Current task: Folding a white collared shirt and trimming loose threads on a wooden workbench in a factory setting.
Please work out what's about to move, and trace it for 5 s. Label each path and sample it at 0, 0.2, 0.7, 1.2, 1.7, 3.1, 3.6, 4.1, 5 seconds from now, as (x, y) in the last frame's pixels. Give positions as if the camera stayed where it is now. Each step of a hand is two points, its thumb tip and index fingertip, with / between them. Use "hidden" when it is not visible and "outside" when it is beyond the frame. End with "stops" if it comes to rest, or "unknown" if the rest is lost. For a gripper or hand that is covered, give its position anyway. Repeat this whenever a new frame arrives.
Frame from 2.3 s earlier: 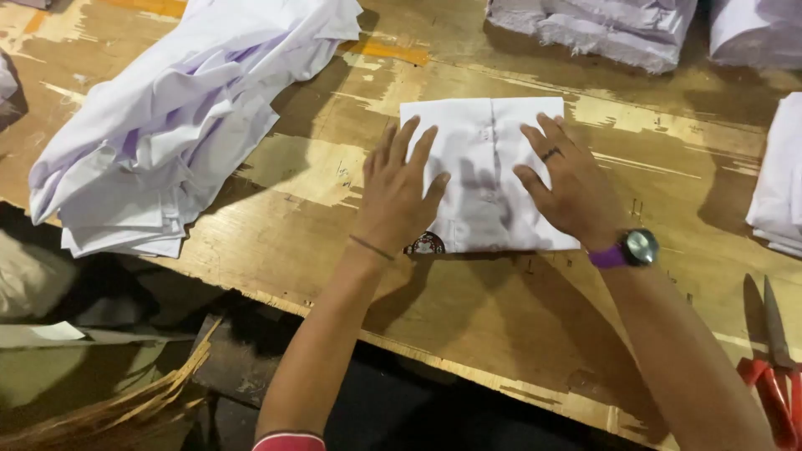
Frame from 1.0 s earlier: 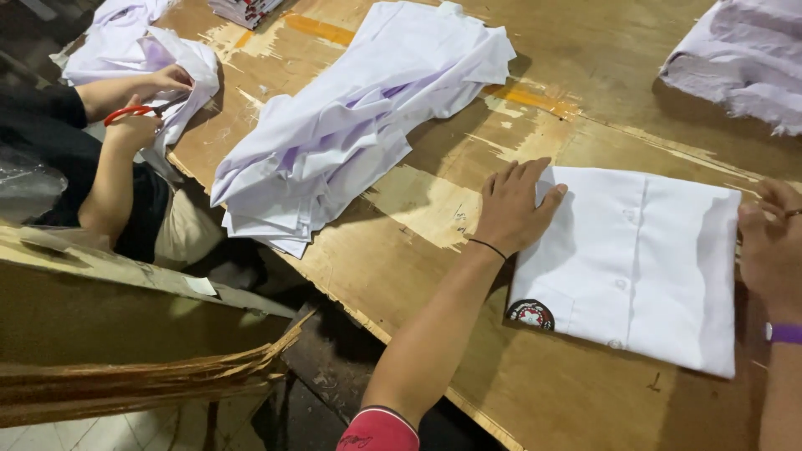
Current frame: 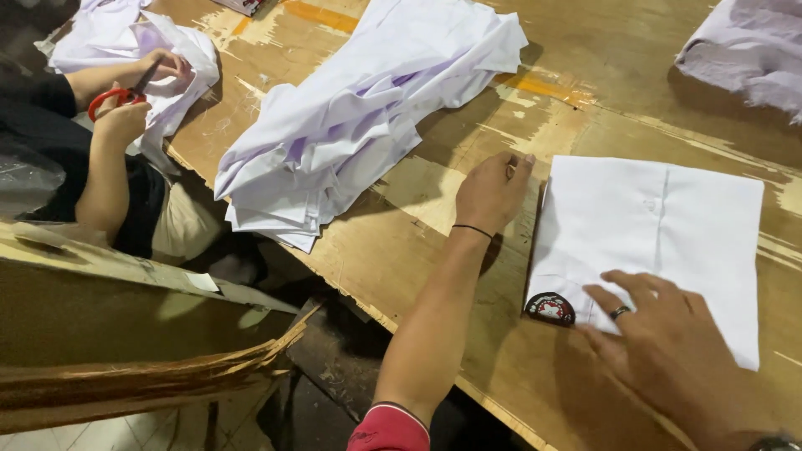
white collared shirt with flag patch and crest: (652, 253) (652, 253) (650, 249) (755, 235) (673, 344) (680, 359) (687, 371) (673, 374) (661, 362)
left hand: (528, 156)/(522, 178) (524, 155)/(522, 178) (522, 150)/(519, 171) (537, 141)/(578, 156) (633, 234)/(653, 223) (626, 265)/(664, 222) (661, 311)/(669, 284) (636, 311)/(672, 269) (558, 291)/(559, 278)
right hand: (584, 335)/(589, 287) (589, 344)/(582, 303) (602, 314)/(606, 290) outside (779, 425)/(758, 421) outside outside (771, 285)/(777, 262) (730, 255)/(738, 242)

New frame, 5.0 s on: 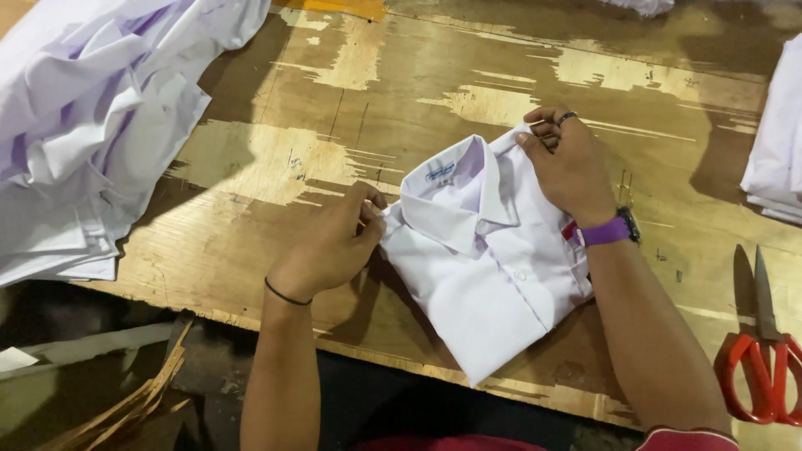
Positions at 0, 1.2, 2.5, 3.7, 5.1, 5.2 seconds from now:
white collared shirt with flag patch and crest: (491, 254) (481, 243) (461, 217) (458, 210) (466, 210) (468, 211)
left hand: (382, 225)/(384, 210) (375, 181)/(368, 179) (434, 265)/(394, 214) (365, 141)/(361, 137) (377, 133)/(373, 135) (381, 132)/(375, 133)
right hand: (524, 136)/(528, 122) (532, 143)/(528, 125) (468, 185)/(469, 134) (444, 202)/(437, 176) (362, 259)/(365, 205) (361, 259)/(366, 206)

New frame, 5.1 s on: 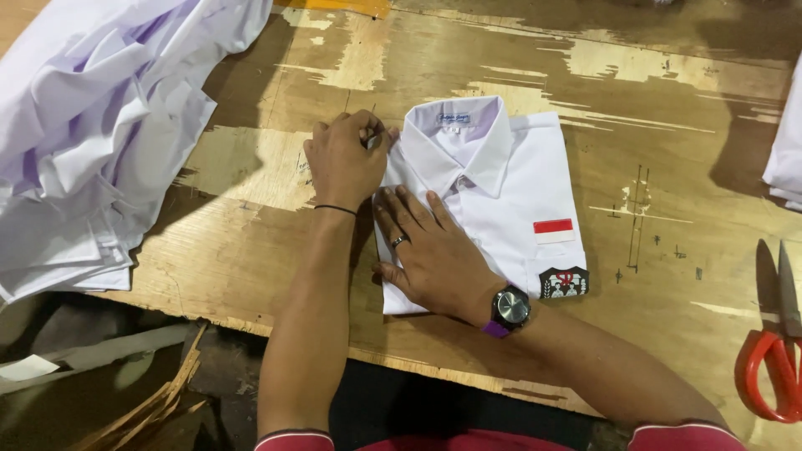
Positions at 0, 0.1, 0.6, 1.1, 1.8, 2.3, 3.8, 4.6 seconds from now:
left hand: (386, 135)/(382, 136) (389, 133)/(384, 134) (391, 134)/(389, 134) (396, 143)/(396, 133) (393, 131)/(393, 133) (379, 114)/(379, 121) (506, 136)/(486, 132) (499, 141)/(492, 100)
right hand: (375, 264)/(376, 208) (374, 263)/(377, 209) (436, 154)/(448, 154) (413, 153)/(441, 141) (413, 132)/(428, 140) (493, 77)/(487, 80) (518, 133)/(524, 118) (519, 126)/(525, 119)

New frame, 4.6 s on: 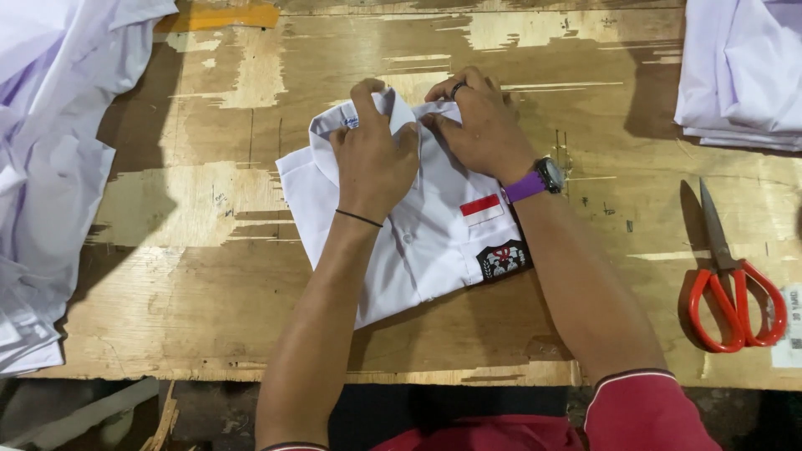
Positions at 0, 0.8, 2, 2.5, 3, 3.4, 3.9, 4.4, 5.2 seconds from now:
white collared shirt with flag patch and crest: (411, 213) (409, 213) (406, 213) (406, 212) (396, 222) (396, 222) (393, 218) (388, 214) (393, 210)
left hand: (404, 135)/(385, 96) (405, 137)/(415, 97) (293, 153)/(290, 145) (296, 161)/(287, 147) (421, 264)/(369, 209) (393, 261)/(357, 208) (362, 194)/(357, 185) (369, 199)/(367, 189) (356, 179)/(363, 166)
right hand: (423, 116)/(431, 106) (453, 90)/(447, 85) (441, 96)/(442, 95) (455, 131)/(453, 112) (423, 183)/(414, 143) (405, 178)/(390, 123) (388, 175)/(382, 160) (379, 171)/(377, 151) (393, 166)/(384, 156)

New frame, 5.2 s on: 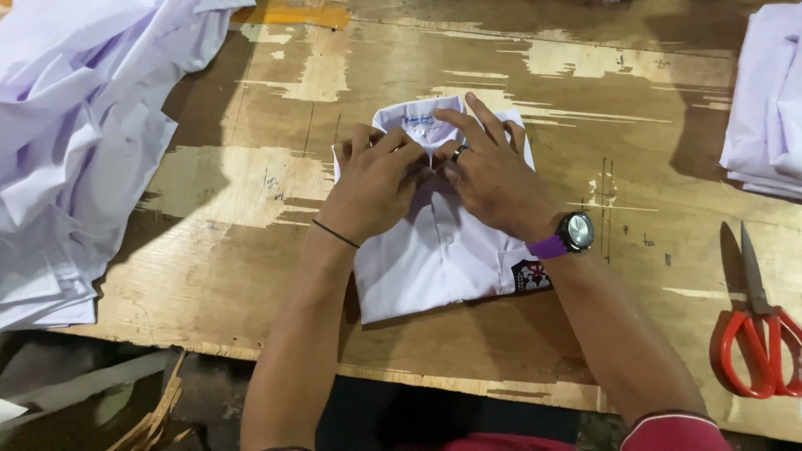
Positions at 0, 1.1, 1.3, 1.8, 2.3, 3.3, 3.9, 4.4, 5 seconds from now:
red-handled scissors: (761, 308) (761, 308) (761, 308) (761, 308) (761, 308) (751, 297) (531, 208) (518, 208) (515, 205)
left hand: (410, 181)/(417, 169) (413, 180)/(423, 160) (416, 174)/(424, 164) (425, 177)/(428, 179) (434, 176)/(434, 174) (426, 168)/(430, 170) (427, 162)/(428, 171) stops
right hand: (449, 173)/(442, 162) (436, 178)/(438, 165) (457, 160)/(443, 152) (454, 175)/(454, 170) (500, 158)/(510, 162) (791, 366)/(754, 354) (543, 236)/(552, 193) (530, 240)/(538, 195) (526, 236)/(536, 194)

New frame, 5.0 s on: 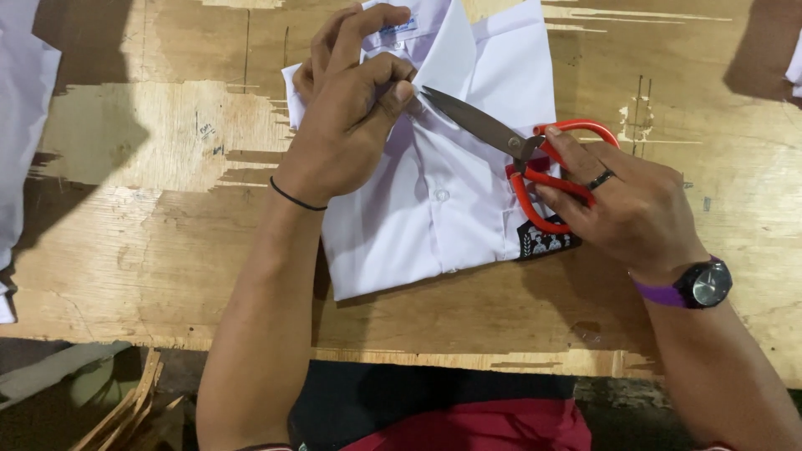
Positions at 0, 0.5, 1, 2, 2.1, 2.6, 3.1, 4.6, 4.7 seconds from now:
red-handled scissors: (525, 149) (523, 150) (523, 148) (695, 68) (699, 69) (707, 81) stops
left hand: (404, 86)/(405, 106) (411, 86)/(405, 106) (406, 87)/(405, 105) (446, 112)/(410, 105) (435, 115)/(414, 115) (308, 30)/outside (325, 78)/(314, 67) (291, 68)/(292, 63) (296, 54)/(295, 60)
right hand: (536, 187)/(552, 131) (537, 185)/(546, 136) (534, 187)/(545, 135) (668, 114)/(745, 54) (674, 116)/(750, 55) (693, 113)/(726, 93) (507, 158)/(493, 124) (512, 13)/(506, 27) (516, 11)/(506, 28)

